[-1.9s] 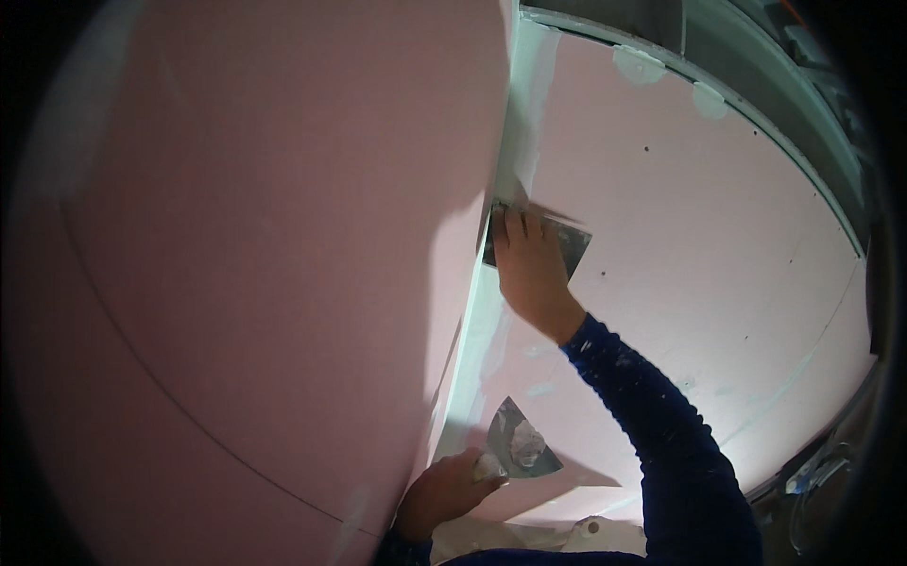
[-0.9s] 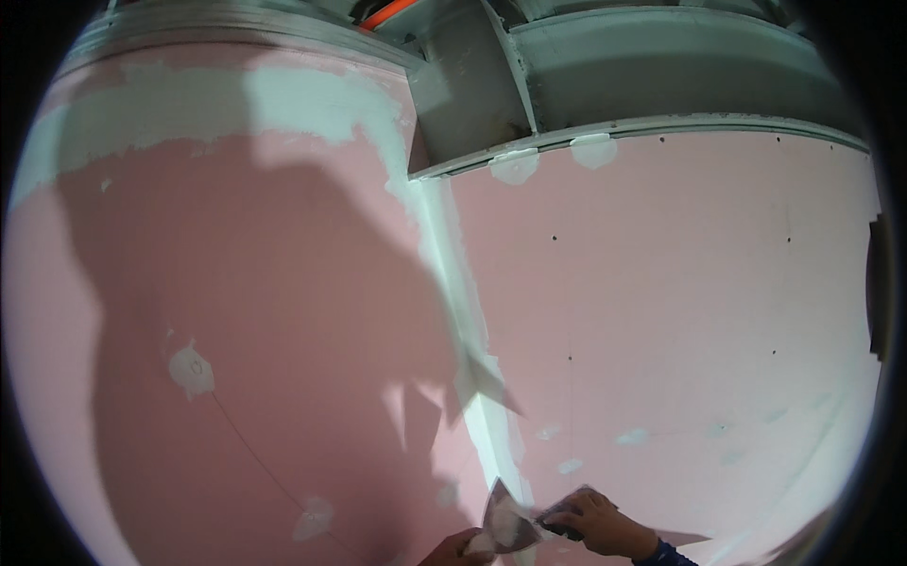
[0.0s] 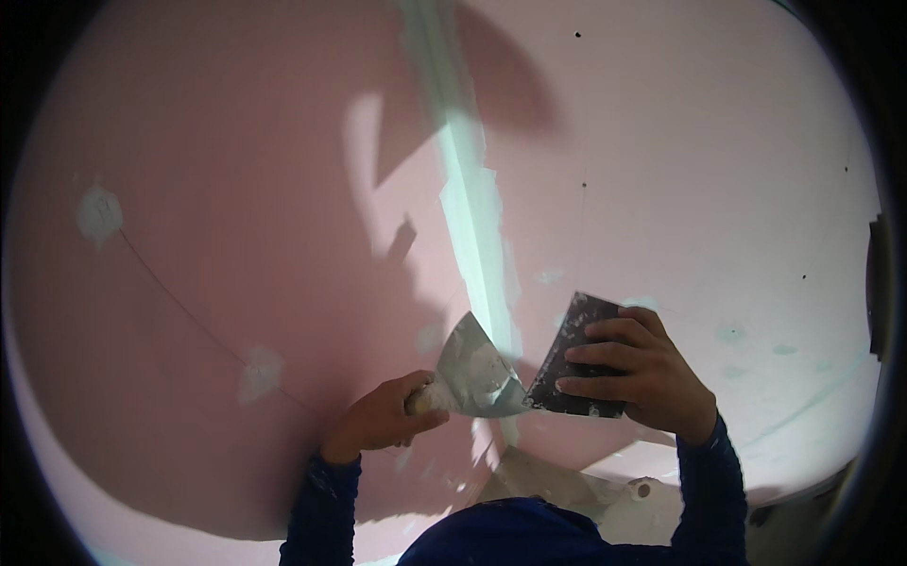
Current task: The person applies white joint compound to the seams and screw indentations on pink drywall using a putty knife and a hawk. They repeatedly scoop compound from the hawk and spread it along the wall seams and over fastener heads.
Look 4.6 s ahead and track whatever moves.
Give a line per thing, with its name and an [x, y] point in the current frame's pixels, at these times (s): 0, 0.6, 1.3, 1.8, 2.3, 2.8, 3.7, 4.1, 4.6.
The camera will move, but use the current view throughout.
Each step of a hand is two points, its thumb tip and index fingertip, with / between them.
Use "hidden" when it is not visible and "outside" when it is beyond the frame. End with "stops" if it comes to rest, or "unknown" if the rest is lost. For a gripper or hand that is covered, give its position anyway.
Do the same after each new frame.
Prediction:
dark rectangular scraper blade: [581, 361] [564, 383] [584, 30] outside outside outside outside outside outside
triangular putty knife: [472, 378] [496, 395] [497, 403] [499, 394] [501, 397] [496, 390] stops
left hand: [449, 418]/[440, 391] [465, 431]/[466, 403] [480, 443]/[476, 413] [481, 432]/[478, 410] [485, 433]/[480, 419] [481, 428]/[478, 408] stops
right hand: [599, 400]/[566, 383] [589, 414]/[555, 419] [602, 24]/[605, 24] outside outside outside outside outside outside

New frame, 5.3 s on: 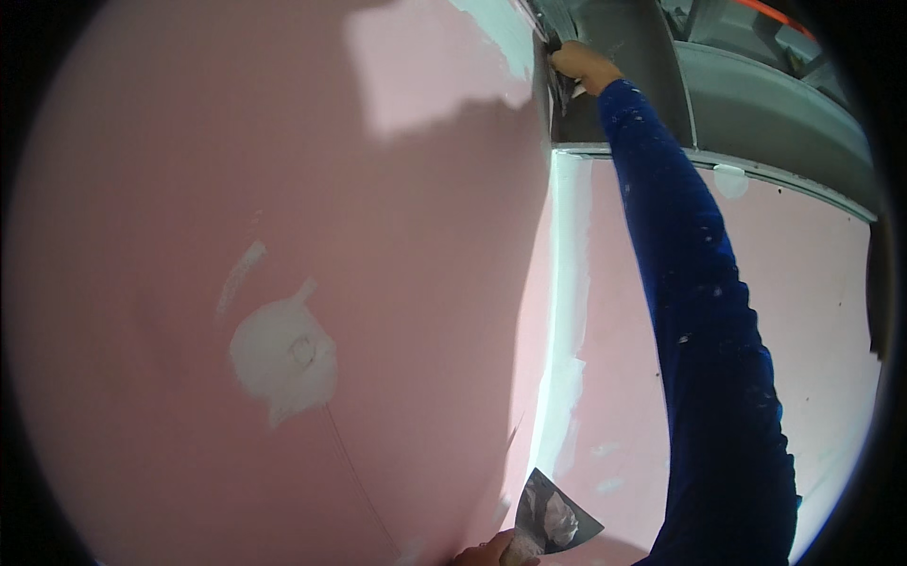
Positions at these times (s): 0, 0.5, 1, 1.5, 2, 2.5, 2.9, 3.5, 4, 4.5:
dark rectangular scraper blade: [560, 74] [576, 89] [576, 84] [578, 76] [567, 73] [581, 75] [587, 74] [578, 67] [566, 86] [606, 70]
right hand: [546, 61]/[554, 62] [568, 76]/[571, 80] [570, 70]/[574, 78] [571, 65]/[572, 70] [554, 60]/[562, 65] [571, 63]/[571, 69] [579, 57]/[580, 64] [573, 51]/[577, 56] [553, 67]/[551, 68] [605, 51]/[595, 53]

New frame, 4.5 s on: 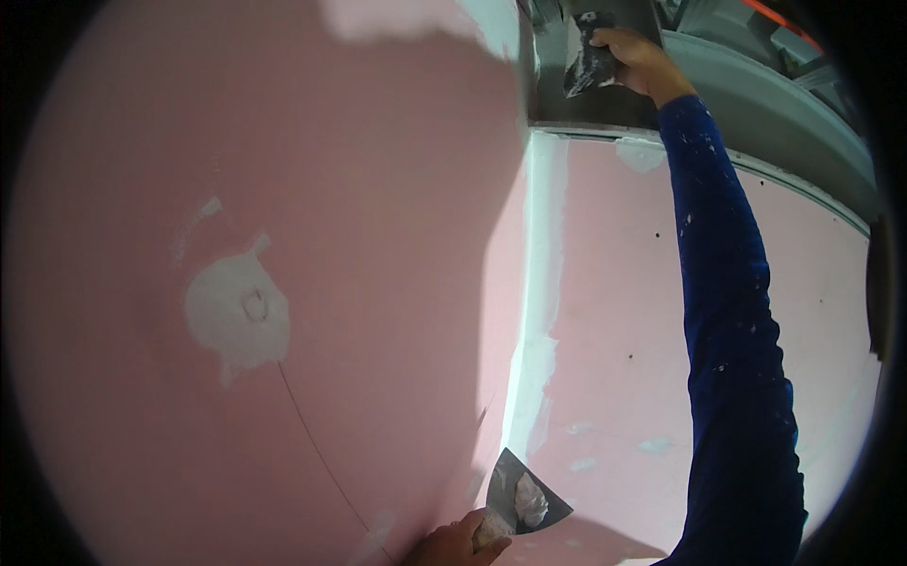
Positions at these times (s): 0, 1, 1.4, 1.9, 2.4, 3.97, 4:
dark rectangular scraper blade: [590, 54] [561, 60] [550, 74] [575, 67] [556, 63] [565, 70] [564, 69]
right hand: [590, 36]/[580, 37] [557, 50]/[563, 56] [548, 69]/[553, 71] [568, 77]/[561, 61] [549, 55]/[547, 62] [565, 58]/[558, 65] [563, 58]/[556, 64]

